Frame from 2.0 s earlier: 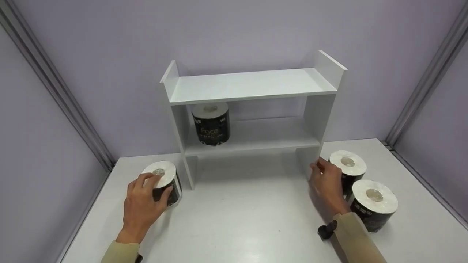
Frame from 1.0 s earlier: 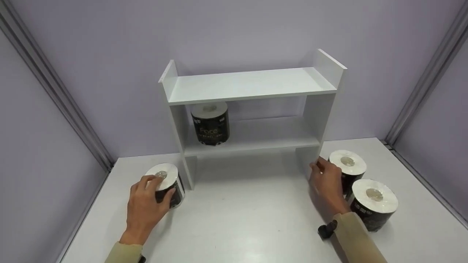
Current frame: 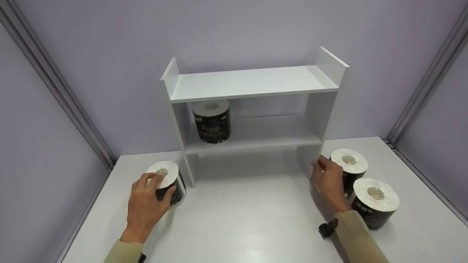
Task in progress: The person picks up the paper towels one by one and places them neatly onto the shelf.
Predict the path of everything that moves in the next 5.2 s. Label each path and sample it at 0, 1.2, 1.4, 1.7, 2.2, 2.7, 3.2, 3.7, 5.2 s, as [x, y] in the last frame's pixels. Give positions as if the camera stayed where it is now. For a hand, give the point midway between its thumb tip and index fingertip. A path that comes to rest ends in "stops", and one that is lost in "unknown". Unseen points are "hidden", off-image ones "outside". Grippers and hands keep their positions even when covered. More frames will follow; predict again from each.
paper roll in black wrapper: [166, 183] [168, 178] [167, 178] [166, 177] [165, 177] [166, 177] [169, 176] [171, 174] [180, 170]
left hand: [171, 182] [172, 176] [172, 176] [171, 176] [170, 176] [172, 176] [175, 175] [177, 174] [186, 169]

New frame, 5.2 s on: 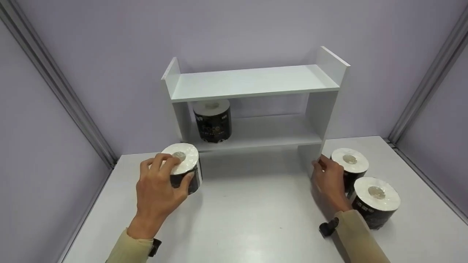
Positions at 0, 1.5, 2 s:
paper roll in black wrapper: [181, 169] [190, 164] [193, 163]
left hand: [187, 168] [196, 163] [199, 162]

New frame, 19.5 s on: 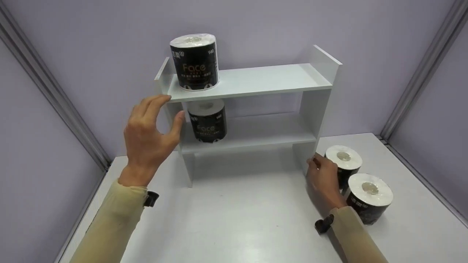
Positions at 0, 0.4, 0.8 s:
left hand: [178, 104] [181, 112] [184, 123]

